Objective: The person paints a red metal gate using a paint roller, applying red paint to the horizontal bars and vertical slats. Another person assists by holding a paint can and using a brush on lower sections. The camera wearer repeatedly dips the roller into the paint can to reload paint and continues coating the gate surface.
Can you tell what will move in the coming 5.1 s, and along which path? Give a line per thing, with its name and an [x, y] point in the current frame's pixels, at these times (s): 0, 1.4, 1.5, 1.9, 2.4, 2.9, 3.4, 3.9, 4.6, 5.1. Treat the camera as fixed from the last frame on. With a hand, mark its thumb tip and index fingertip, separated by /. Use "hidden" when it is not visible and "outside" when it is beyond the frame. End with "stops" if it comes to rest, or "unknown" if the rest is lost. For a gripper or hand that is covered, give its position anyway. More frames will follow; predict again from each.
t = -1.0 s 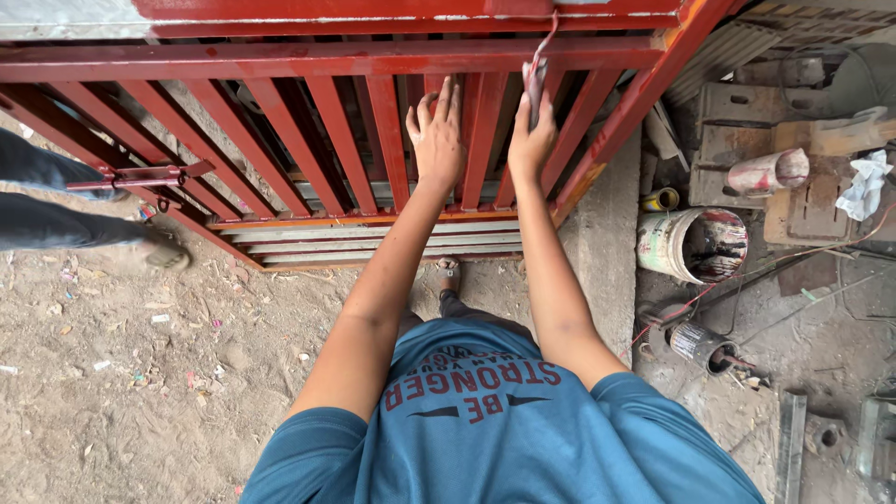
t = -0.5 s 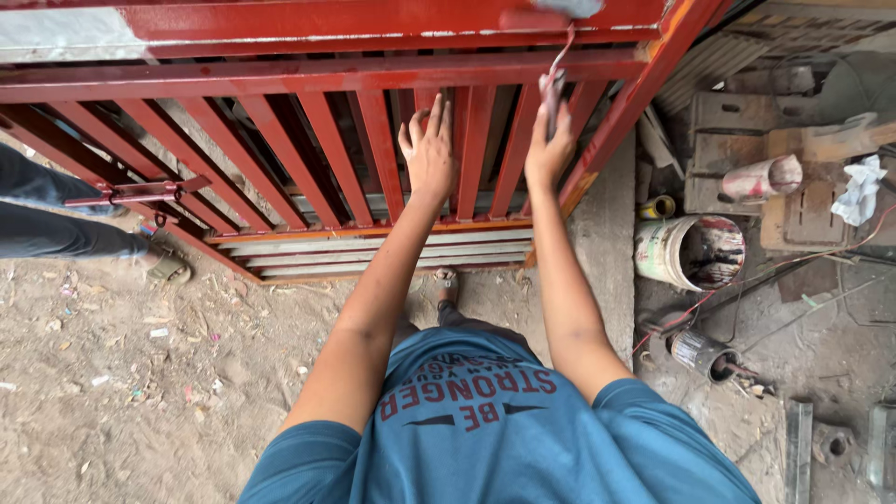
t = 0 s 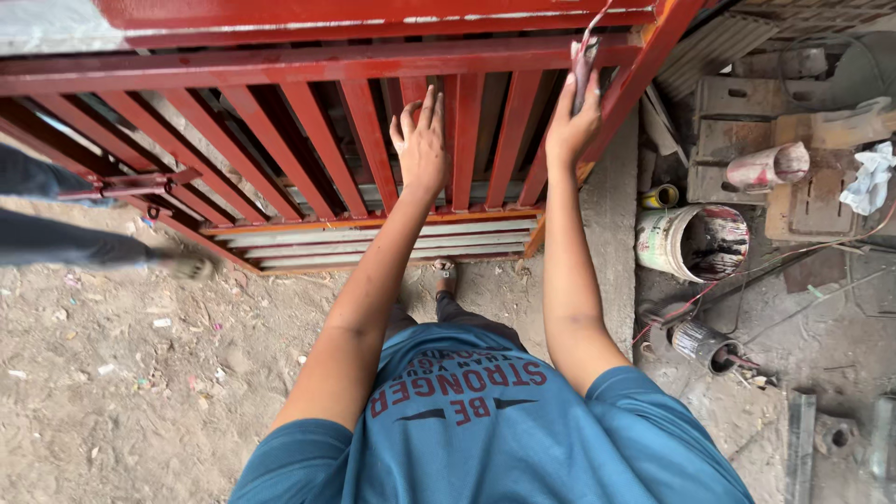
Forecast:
small red paint roller: [582, 57] [535, 81] [586, 76] [651, 64] [567, 78] [452, 87] [359, 86] [244, 83] [270, 89] [537, 116]
left hand: [429, 145]/[435, 90] [405, 172]/[404, 118] [398, 171]/[397, 117] [424, 170]/[426, 122] [416, 180]/[416, 128] [390, 183]/[381, 135] [352, 189]/[331, 146] [312, 191]/[282, 152] [283, 172]/[252, 133] [362, 154]/[349, 111]
right hand: [569, 79]/[592, 65] [529, 95]/[552, 75] [567, 94]/[592, 76] [631, 84]/[675, 60] [550, 102]/[587, 73] [442, 118]/[468, 83] [358, 118]/[371, 80] [255, 113]/[249, 68] [281, 129]/[290, 89] [526, 144]/[530, 120]

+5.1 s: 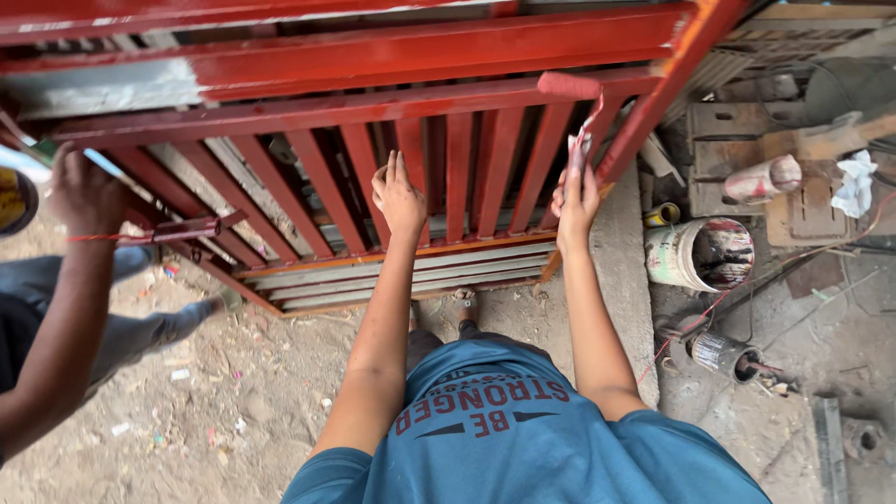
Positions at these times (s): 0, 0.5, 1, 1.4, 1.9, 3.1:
small red paint roller: [580, 141] [521, 103] [523, 107] [651, 118] [665, 97] [703, 31]
left hand: [409, 187]/[397, 149] [416, 202]/[407, 161] [425, 207]/[413, 169] [430, 207]/[420, 170] [439, 213]/[430, 179] [446, 221]/[438, 184]
right hand: [571, 166]/[571, 145] [519, 121]/[526, 102] [526, 118]/[529, 98] [636, 140]/[663, 120] [651, 111]/[686, 91] [682, 56]/[723, 33]

